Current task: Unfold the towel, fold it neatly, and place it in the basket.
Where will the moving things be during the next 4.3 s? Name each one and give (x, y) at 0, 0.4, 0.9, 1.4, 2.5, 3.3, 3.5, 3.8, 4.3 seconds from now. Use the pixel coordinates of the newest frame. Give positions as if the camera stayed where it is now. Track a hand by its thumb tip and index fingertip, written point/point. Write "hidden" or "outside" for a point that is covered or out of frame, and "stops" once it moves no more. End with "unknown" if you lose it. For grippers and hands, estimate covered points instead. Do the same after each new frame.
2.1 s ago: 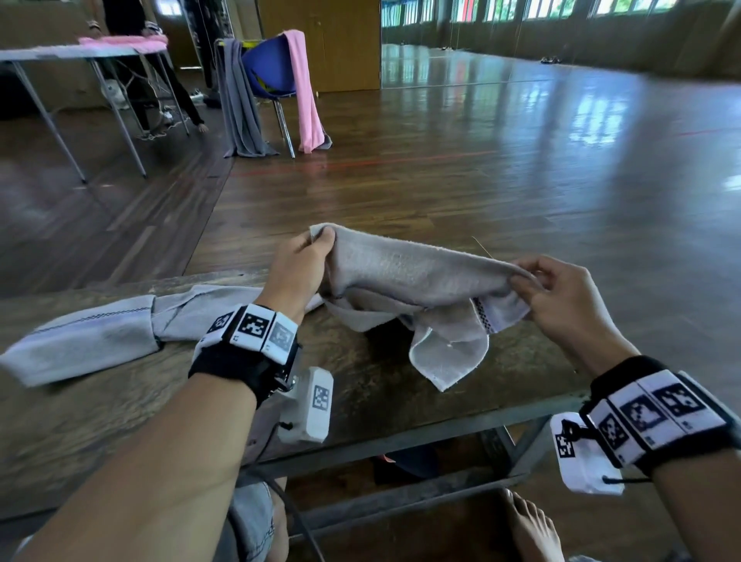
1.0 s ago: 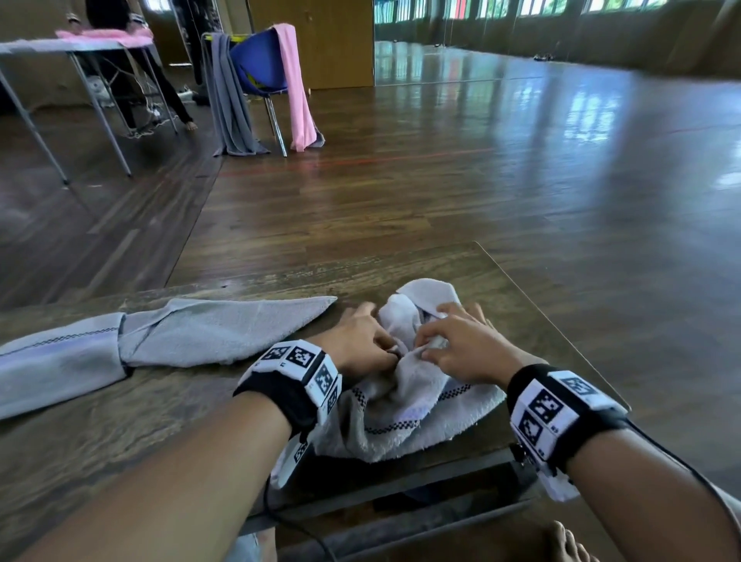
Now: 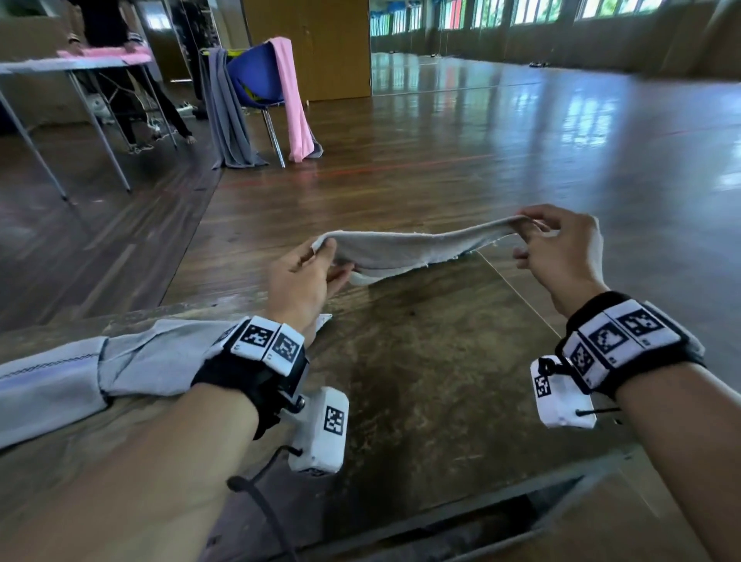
grey towel with checkered stripe: (417, 249) (412, 250) (416, 237) (408, 234) (447, 367) (438, 432) (426, 408) (424, 407) (438, 407)
left hand: (333, 244)/(338, 240) (335, 218)/(343, 221) (367, 196)/(365, 208) (351, 187)/(354, 198) (302, 342)/(282, 379) (322, 330)/(309, 348) (328, 287)/(317, 312) (344, 301)/(334, 309) (403, 314)/(409, 285)
right hand: (514, 218)/(509, 214) (512, 209)/(516, 203) (496, 252)/(496, 245) (495, 229)/(497, 219) (656, 341)/(660, 371) (550, 324)/(554, 342) (518, 291)/(520, 303) (492, 304)/(489, 311) (470, 314)/(472, 316)

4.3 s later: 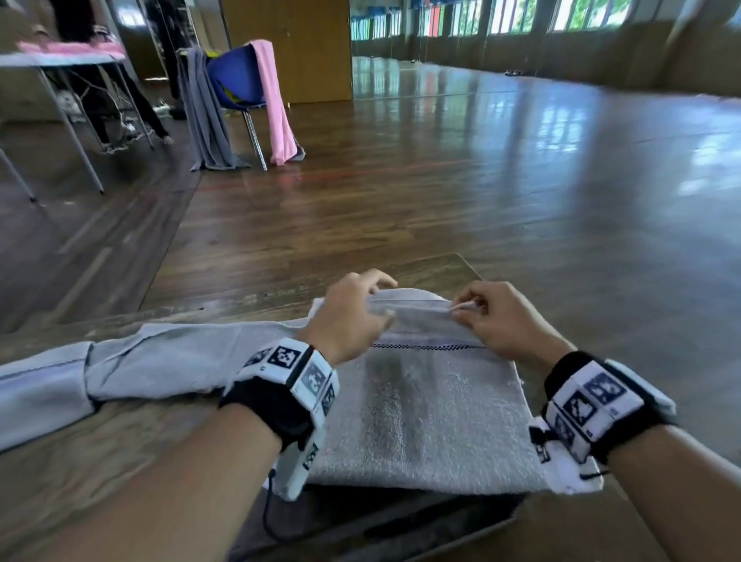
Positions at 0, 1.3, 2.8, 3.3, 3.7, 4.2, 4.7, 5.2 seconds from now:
grey towel with checkered stripe: (423, 400) (432, 414) (442, 420) (447, 422) (449, 424) (444, 426) (440, 421) (453, 415)
left hand: (390, 314)/(394, 287) (435, 298)/(427, 309) (455, 304)/(438, 309) (449, 306)/(447, 308) (458, 305)/(449, 308) (449, 323)/(438, 320) (443, 352)/(430, 347) (391, 357)/(380, 359)
right hand: (451, 313)/(453, 314) (452, 305)/(449, 291) (453, 308)/(445, 310) (458, 309)/(449, 309) (445, 312)/(452, 314) (448, 315)/(455, 317) (467, 308)/(470, 310) (546, 286)/(547, 286)

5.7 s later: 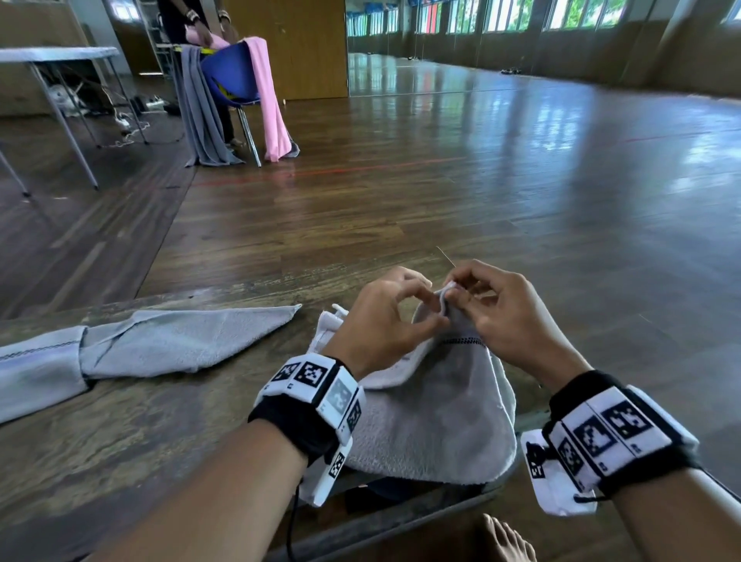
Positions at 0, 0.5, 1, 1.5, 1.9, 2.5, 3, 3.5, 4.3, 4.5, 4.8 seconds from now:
grey towel with checkered stripe: (428, 400) (436, 388) (426, 375) (420, 372) (416, 378) (402, 274) (411, 401) (401, 389) (401, 269) (398, 340) (398, 339)
left hand: (445, 322)/(434, 311) (421, 322)/(425, 324) (355, 307)/(352, 308) (326, 286)/(337, 283) (319, 286)/(319, 298) (290, 266)/(294, 275) (307, 377)/(297, 381) (309, 347)/(299, 356) (297, 292)/(297, 282) (305, 372)/(297, 352) (314, 357)/(285, 364)
right hand: (444, 290)/(444, 292) (473, 273)/(472, 275) (528, 272)/(528, 278) (527, 280)/(530, 284) (519, 290)/(520, 302) (531, 270)/(525, 276) (524, 364)/(529, 379) (475, 332)/(484, 337) (514, 287)/(505, 275) (508, 358)/(493, 347) (490, 354)/(498, 349)

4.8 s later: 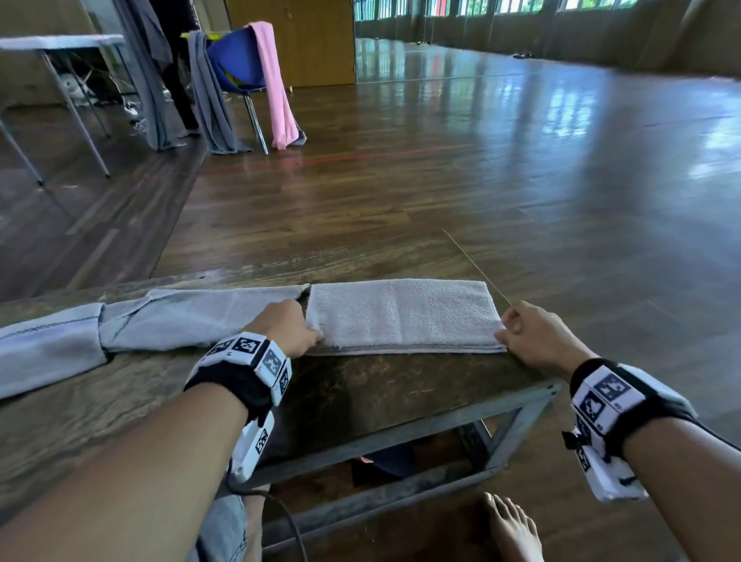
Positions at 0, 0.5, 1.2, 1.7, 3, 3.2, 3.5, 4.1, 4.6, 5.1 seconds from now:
grey towel with checkered stripe: (403, 316) (410, 318) (406, 358) (402, 360) (391, 355) (385, 342) (375, 347) (364, 335) (380, 371) (392, 358)
left hand: (321, 333)/(294, 338) (342, 323)/(339, 310) (404, 367)/(392, 326) (404, 380)/(383, 324) (378, 384)/(339, 319) (374, 373)/(323, 322) (356, 360)/(318, 353) (288, 394)/(305, 345) (351, 361)/(330, 381) (362, 328)/(342, 356)
right hand: (495, 332)/(503, 327) (481, 309)/(476, 309) (400, 361)/(396, 327) (404, 356)/(410, 320) (416, 358)/(440, 336) (402, 365)/(416, 355) (411, 414)/(402, 347) (387, 372)/(389, 375) (417, 346)/(422, 366) (435, 333)/(438, 346)

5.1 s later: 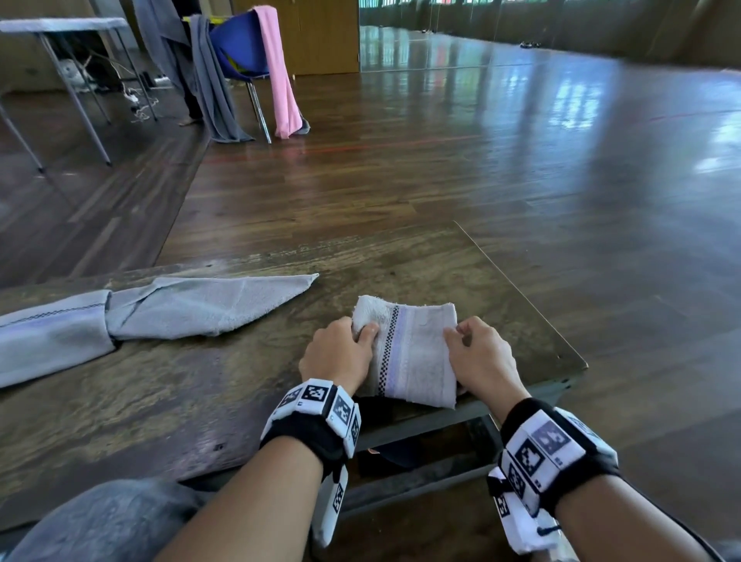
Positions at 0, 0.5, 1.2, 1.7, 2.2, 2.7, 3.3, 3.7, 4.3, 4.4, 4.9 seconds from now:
grey towel with checkered stripe: (405, 350) (399, 351) (393, 352) (384, 352) (384, 352) (384, 352) (377, 349) (205, 256) outside outside outside
left hand: (374, 319)/(354, 347) (357, 321)/(341, 319) (366, 324)/(362, 330) (380, 332)/(376, 301) (363, 333)/(352, 304) (346, 332)/(332, 308) (361, 325)/(341, 334) (133, 209)/(129, 240) outside outside outside
right hand: (449, 325)/(452, 338) (440, 329)/(434, 312) (427, 318)/(446, 348) (394, 341)/(407, 304) (394, 338)/(424, 303) (395, 341)/(433, 305) (408, 332)/(444, 311) (264, 226)/(309, 252) outside outside outside

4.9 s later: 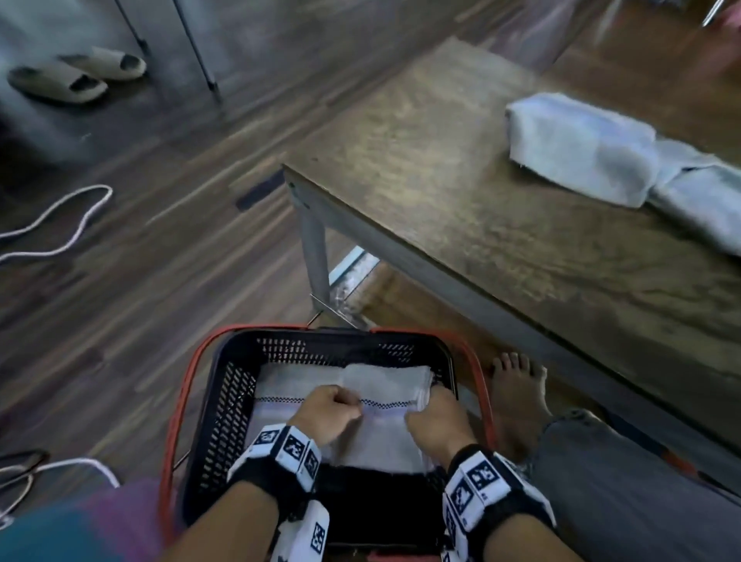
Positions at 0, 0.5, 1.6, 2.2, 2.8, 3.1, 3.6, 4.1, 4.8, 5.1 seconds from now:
grey towel with checkered stripe: (382, 417) (380, 413) (439, 395) hidden hidden hidden hidden hidden hidden hidden
grey towel with checkered stripe: (643, 165) (643, 165) (643, 165) outside outside outside outside outside outside outside
left hand: (355, 414)/(358, 411) (360, 408)/(360, 407) (577, 179)/(559, 195) unknown
right hand: (415, 415)/(413, 412) (397, 424)/(407, 401) outside outside unknown

